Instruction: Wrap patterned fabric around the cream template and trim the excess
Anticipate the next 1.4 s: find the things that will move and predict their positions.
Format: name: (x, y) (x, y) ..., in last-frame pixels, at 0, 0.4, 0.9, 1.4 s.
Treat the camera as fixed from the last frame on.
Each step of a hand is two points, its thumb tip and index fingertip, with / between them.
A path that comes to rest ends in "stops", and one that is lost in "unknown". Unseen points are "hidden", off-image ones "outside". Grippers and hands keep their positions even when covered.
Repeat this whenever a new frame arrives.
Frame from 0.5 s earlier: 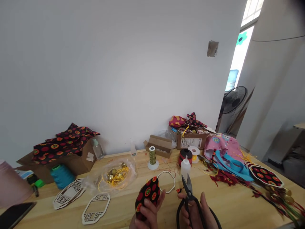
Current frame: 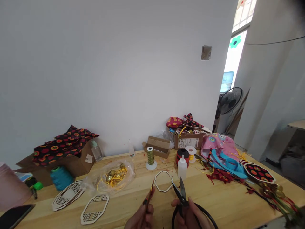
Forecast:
cream template with patterned fabric: (149, 200) (150, 208) stops
black scissors: (184, 203) (179, 207) (171, 213) (172, 212)
left hand: (146, 204)/(149, 187) (151, 207)/(143, 187) (152, 207)/(144, 188) (155, 206)/(145, 188)

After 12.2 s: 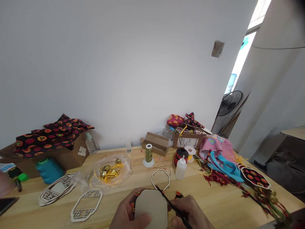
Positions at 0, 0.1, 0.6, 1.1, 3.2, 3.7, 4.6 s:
cream template with patterned fabric: (151, 209) (151, 208) (151, 205) (155, 203) (147, 214) (133, 211) (133, 210)
black scissors: (175, 209) (177, 208) (189, 201) hidden (168, 205) (168, 207) (169, 208)
left hand: (152, 212)/(148, 192) (152, 212)/(148, 192) (153, 206)/(148, 189) (157, 201)/(156, 190) (143, 203)/(145, 193) (134, 198)/(136, 190) (134, 196)/(136, 187)
right hand: (172, 223)/(167, 213) (172, 220)/(169, 212) (196, 203)/(184, 202) unknown

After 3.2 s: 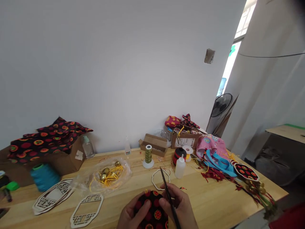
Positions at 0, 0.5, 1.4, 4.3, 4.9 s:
cream template with patterned fabric: (152, 211) (138, 209) (138, 209) (150, 200) (153, 199)
black scissors: (171, 201) (171, 203) (172, 204) (170, 208) (179, 210)
left hand: (148, 200)/(149, 191) (138, 196)/(139, 189) (138, 194)/(139, 187) (157, 194)/(153, 190) (159, 192)/(158, 188)
right hand: (160, 199)/(160, 189) (163, 222)/(166, 199) (166, 222)/(171, 204) (169, 217)/(164, 217) (171, 218)/(170, 208)

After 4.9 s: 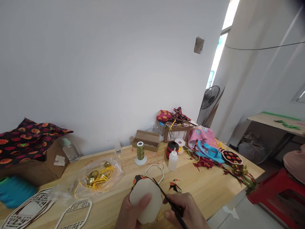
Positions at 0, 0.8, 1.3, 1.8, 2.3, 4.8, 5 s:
cream template with patterned fabric: (145, 199) (157, 199) stops
black scissors: (172, 205) (180, 206) (184, 206) (183, 205) (184, 206) hidden (189, 210)
left hand: (151, 191)/(150, 186) (165, 192)/(162, 188) (166, 191)/(163, 188) (166, 193)/(163, 188) (168, 195)/(163, 188) (167, 197)/(163, 190) (166, 197)/(162, 189)

